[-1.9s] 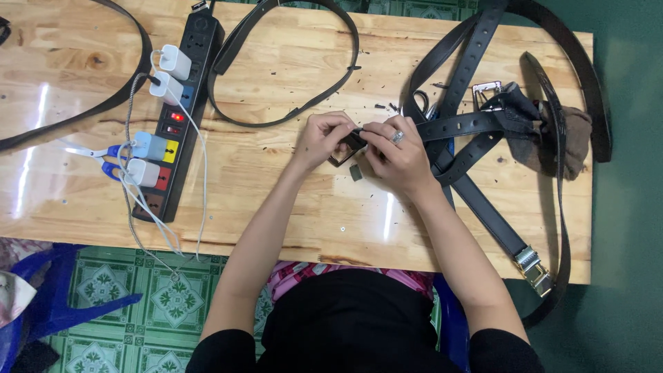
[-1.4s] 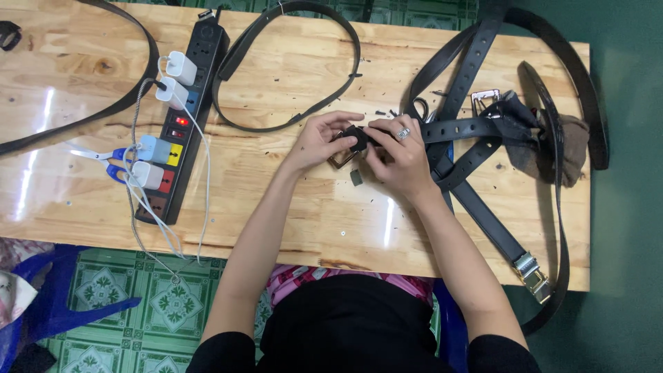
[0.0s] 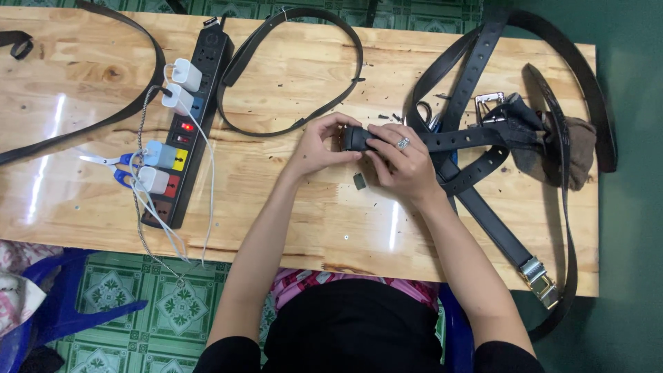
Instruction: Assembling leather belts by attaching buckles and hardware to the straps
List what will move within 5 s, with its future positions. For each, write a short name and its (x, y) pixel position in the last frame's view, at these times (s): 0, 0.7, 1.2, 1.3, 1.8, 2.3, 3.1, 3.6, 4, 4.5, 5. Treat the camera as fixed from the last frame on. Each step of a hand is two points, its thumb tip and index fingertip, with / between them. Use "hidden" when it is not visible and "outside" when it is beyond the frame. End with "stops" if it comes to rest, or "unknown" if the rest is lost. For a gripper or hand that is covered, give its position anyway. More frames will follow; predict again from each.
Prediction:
black perforated leather belt strap: (466, 138) (467, 138) (475, 140) (476, 144) (481, 155) (478, 152) (470, 135) (477, 136) stops
metal buckle with black leather tab: (347, 138) (348, 146) (338, 121) (342, 120) (352, 118) (346, 123) (345, 154) stops
left hand: (363, 158)/(361, 123) (356, 149)/(358, 128) (369, 140)/(372, 145) (375, 146)/(374, 151) (373, 147)/(376, 140) (369, 143)/(377, 131) (360, 139)/(361, 119) (356, 143)/(356, 116) (354, 138)/(357, 113) (354, 140)/(359, 123) (355, 140)/(355, 128)
right hand: (366, 148)/(368, 144) (367, 149)/(365, 148) (377, 136)/(382, 137) (381, 134)/(382, 139) (383, 137)/(383, 148) (380, 134)/(382, 144) (370, 144)/(373, 138) (379, 143)/(383, 134) (380, 141)/(379, 134) stops

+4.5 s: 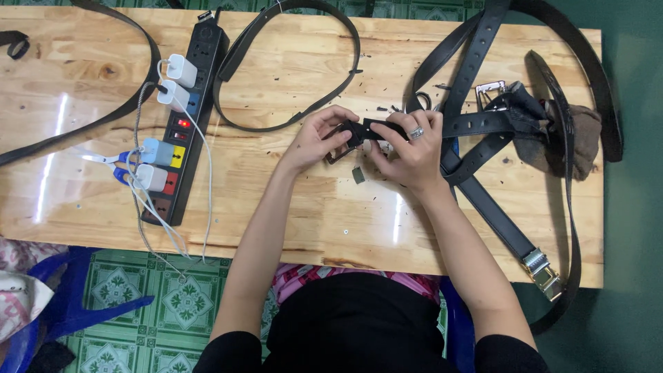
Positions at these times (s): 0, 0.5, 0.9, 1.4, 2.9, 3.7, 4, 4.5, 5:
left hand: (351, 133)/(356, 115) (352, 133)/(352, 121) (352, 144)/(346, 133) (355, 145)/(351, 127) (352, 132)/(360, 118) (357, 145)/(360, 110) (359, 137)/(361, 119) (376, 149)/(377, 125) (376, 152)/(376, 134)
right hand: (375, 134)/(372, 126) (377, 134)/(372, 126) (376, 134)/(373, 128) (373, 141)/(367, 142) (378, 130)/(371, 110) (381, 129)/(368, 115) (377, 129)/(367, 125) (382, 131)/(384, 112) (383, 136)/(380, 120)

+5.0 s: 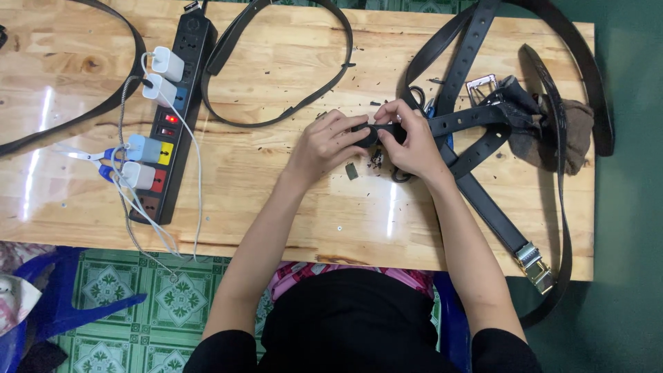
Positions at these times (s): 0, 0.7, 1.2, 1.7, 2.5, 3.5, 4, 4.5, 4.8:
black perforated leather belt strap: (466, 119) (469, 122) (466, 109) (472, 130) (467, 118) (463, 119) (464, 137) stops
metal buckle with black leather tab: (344, 141) (348, 140) (350, 140) (346, 137) hidden (338, 135) (335, 135) (338, 128) (342, 128)
left hand: (371, 150)/(371, 131) (370, 147)/(372, 129) (353, 134)/(356, 135) (357, 132)/(359, 133) (362, 134)/(370, 126) (359, 140)/(359, 123) (358, 140)/(360, 126) (362, 141)/(354, 113) (356, 133)/(355, 111)
right hand: (378, 133)/(375, 117) (376, 138)/(370, 117) (367, 135)/(365, 137) (370, 130)/(366, 132) (374, 132)/(371, 129) (371, 140)/(367, 135) (369, 145)/(370, 141) (370, 141)/(371, 138) (371, 138)/(374, 137)

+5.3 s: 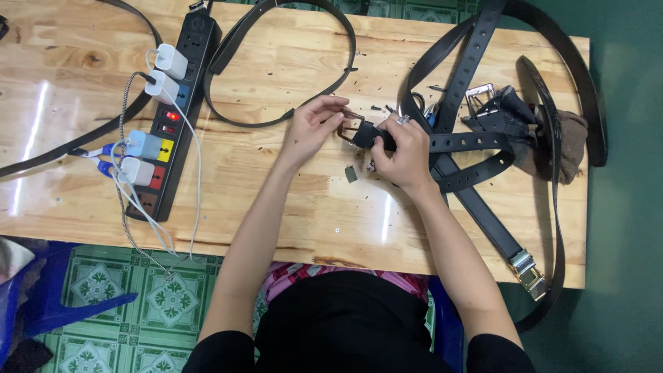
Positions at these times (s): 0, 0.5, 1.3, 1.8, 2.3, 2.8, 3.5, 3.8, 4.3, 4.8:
black perforated leather belt strap: (466, 141) (465, 139) (461, 115) (414, 114) (425, 99) (446, 77) (434, 82) (439, 78) (447, 78) (446, 79)
metal buckle with black leather tab: (350, 126) (352, 142) (335, 142) (310, 201) (319, 161) (351, 136) (350, 147) stops
left hand: (346, 117)/(348, 101) (371, 153)/(374, 128) (348, 142)/(347, 127) (326, 191)/(328, 180) (334, 154)/(342, 151) (357, 120)/(370, 117) (369, 139)/(367, 118) (369, 138)/(369, 122) stops
right hand: (378, 139)/(379, 137) (370, 140)/(373, 139) (382, 124)/(394, 116) (366, 178)/(368, 172) (379, 181)/(380, 181) (495, 179)/(506, 175) (389, 143)/(388, 140) (370, 139)/(372, 138) stops

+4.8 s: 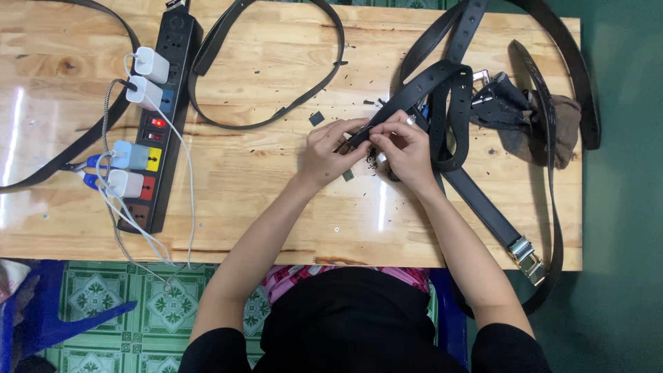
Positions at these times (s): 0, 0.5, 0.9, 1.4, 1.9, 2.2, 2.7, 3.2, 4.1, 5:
black perforated leather belt strap: (441, 70) (441, 70) (441, 73) (433, 73) (414, 89) (409, 94) (419, 89) (426, 83) (431, 81) (440, 73)
right hand: (369, 135)/(370, 130) (369, 135)/(371, 130) (368, 133)/(368, 132) (370, 132)/(370, 130) (365, 134)/(373, 137) (371, 130)/(379, 138) (373, 138)/(378, 132) (374, 135)/(382, 143) (370, 139)/(383, 142) (374, 133)/(371, 133)

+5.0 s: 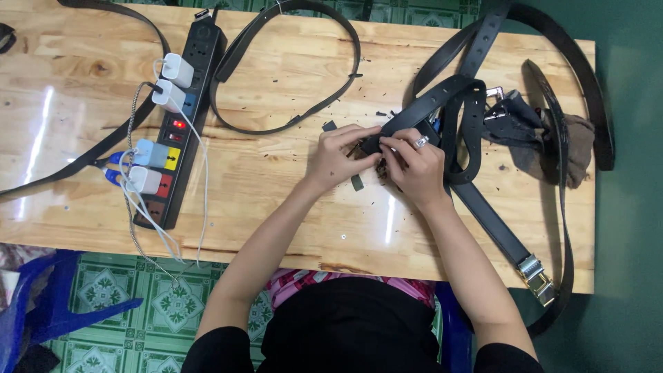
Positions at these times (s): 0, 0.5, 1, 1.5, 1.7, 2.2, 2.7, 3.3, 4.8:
metal buckle with black leather tab: (359, 150) (362, 152) (363, 153) (364, 157) (362, 156) (364, 159) (367, 161) (371, 163) hidden
left hand: (382, 153)/(382, 127) (383, 154)/(386, 128) (379, 152)/(385, 128) (377, 147)/(384, 133) (378, 148)/(382, 128) (378, 151)/(383, 136) (378, 151)/(387, 144) (378, 154)/(386, 140) (379, 157)/(386, 148)
right hand: (385, 141)/(383, 142) (386, 140)/(388, 141) (384, 142)/(384, 143) (384, 142)/(385, 145) (385, 144)/(381, 141) (382, 147)/(381, 145) (390, 149)/(386, 157) (389, 147)/(390, 144) (390, 149)/(387, 149)

